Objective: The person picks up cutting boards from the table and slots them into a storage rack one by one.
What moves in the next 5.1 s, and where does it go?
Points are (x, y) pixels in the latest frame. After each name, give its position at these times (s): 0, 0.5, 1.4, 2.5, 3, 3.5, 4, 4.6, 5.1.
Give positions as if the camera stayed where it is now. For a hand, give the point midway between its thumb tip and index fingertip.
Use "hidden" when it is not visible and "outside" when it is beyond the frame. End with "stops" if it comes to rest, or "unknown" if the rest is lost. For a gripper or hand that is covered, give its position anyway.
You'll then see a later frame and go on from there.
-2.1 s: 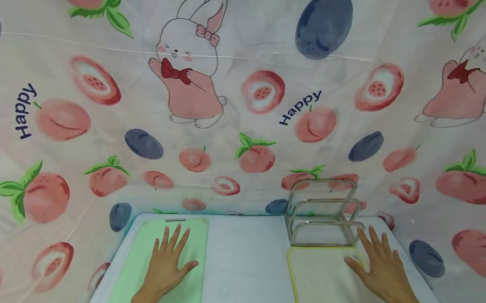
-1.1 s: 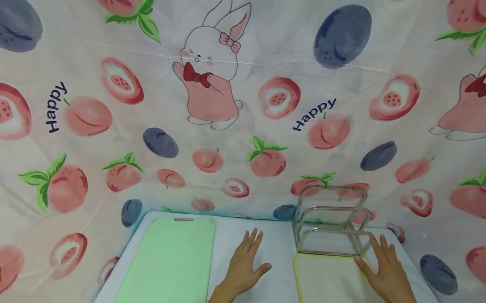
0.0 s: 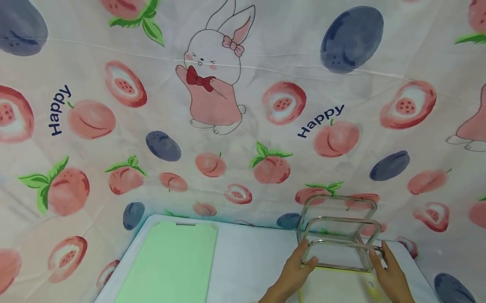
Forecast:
metal wire rack: (338, 232) (338, 232) (321, 230) (305, 226) (297, 226) (288, 225) (278, 225) (266, 225) (262, 226)
left hand: (312, 247) (317, 249) (300, 245) (281, 244) (272, 244) (263, 243) (252, 243) (239, 242) (233, 243)
right hand: (380, 243) (380, 247) (362, 246) (341, 245) (330, 244) (322, 244) (311, 243) (298, 246) (292, 247)

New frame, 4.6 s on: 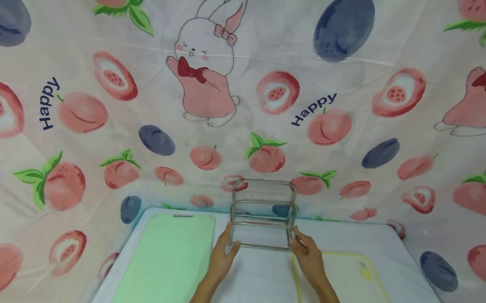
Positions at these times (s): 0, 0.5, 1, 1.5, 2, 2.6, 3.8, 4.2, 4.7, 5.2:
metal wire rack: (263, 214) (258, 215) (257, 218) (257, 221) (257, 223) (255, 227) (254, 233) stops
left hand: (236, 231) (231, 232) (230, 234) (228, 235) (228, 237) (226, 244) (224, 252) (224, 253) (222, 252) (166, 247)
right hand: (293, 233) (288, 234) (287, 238) (286, 243) (286, 246) (287, 248) (286, 256) (286, 257) (284, 257) (274, 269)

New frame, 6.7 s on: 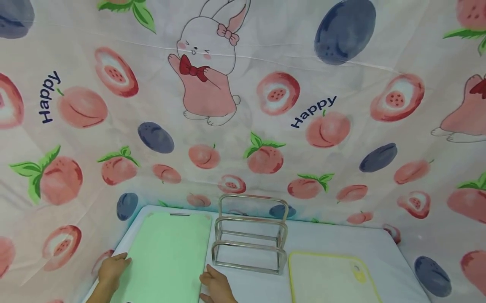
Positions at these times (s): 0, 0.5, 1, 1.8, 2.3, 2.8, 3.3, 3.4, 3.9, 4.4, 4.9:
green cutting board: (163, 260) (163, 261) (162, 260) (158, 254) (157, 245) (154, 240) (152, 235) (151, 235) (147, 231) (140, 228) (137, 229)
right hand: (205, 268) (203, 268) (200, 268) (197, 273) (197, 259) (196, 251) (196, 246) (196, 244) (193, 237) (191, 233) (195, 226)

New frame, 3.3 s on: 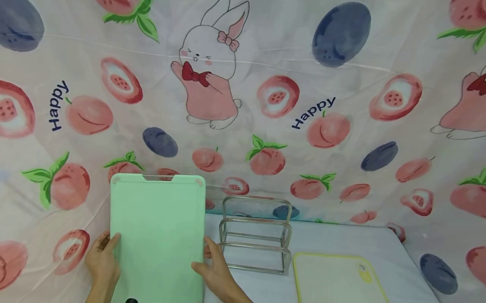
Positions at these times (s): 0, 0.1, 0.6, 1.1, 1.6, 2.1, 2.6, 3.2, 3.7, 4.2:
green cutting board: (158, 237) (157, 237) (153, 233) (146, 231) (144, 232) (145, 230) (144, 227) (156, 209) (168, 205) (181, 202)
left hand: (118, 229) (117, 229) (111, 229) (103, 230) (101, 236) (108, 242) (104, 241) (118, 226) (132, 218) (144, 212)
right hand: (201, 248) (201, 246) (198, 238) (196, 235) (199, 228) (202, 221) (201, 217) (211, 203) (221, 200) (232, 200)

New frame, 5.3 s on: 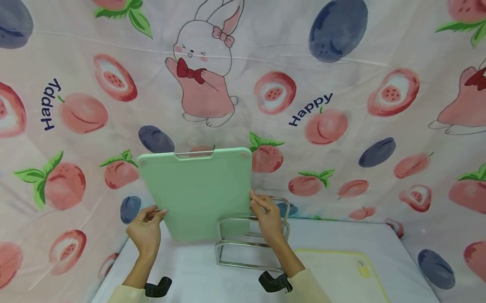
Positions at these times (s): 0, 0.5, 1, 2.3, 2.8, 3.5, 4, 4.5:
green cutting board: (202, 197) (213, 196) (219, 196) (244, 198) (251, 200) (256, 200) (256, 198) (257, 194)
left hand: (164, 206) (174, 204) (182, 206) (202, 204) (209, 203) (214, 203) (215, 201) (216, 197)
right hand: (253, 196) (262, 197) (270, 198) (293, 199) (302, 201) (307, 204) (307, 203) (305, 198)

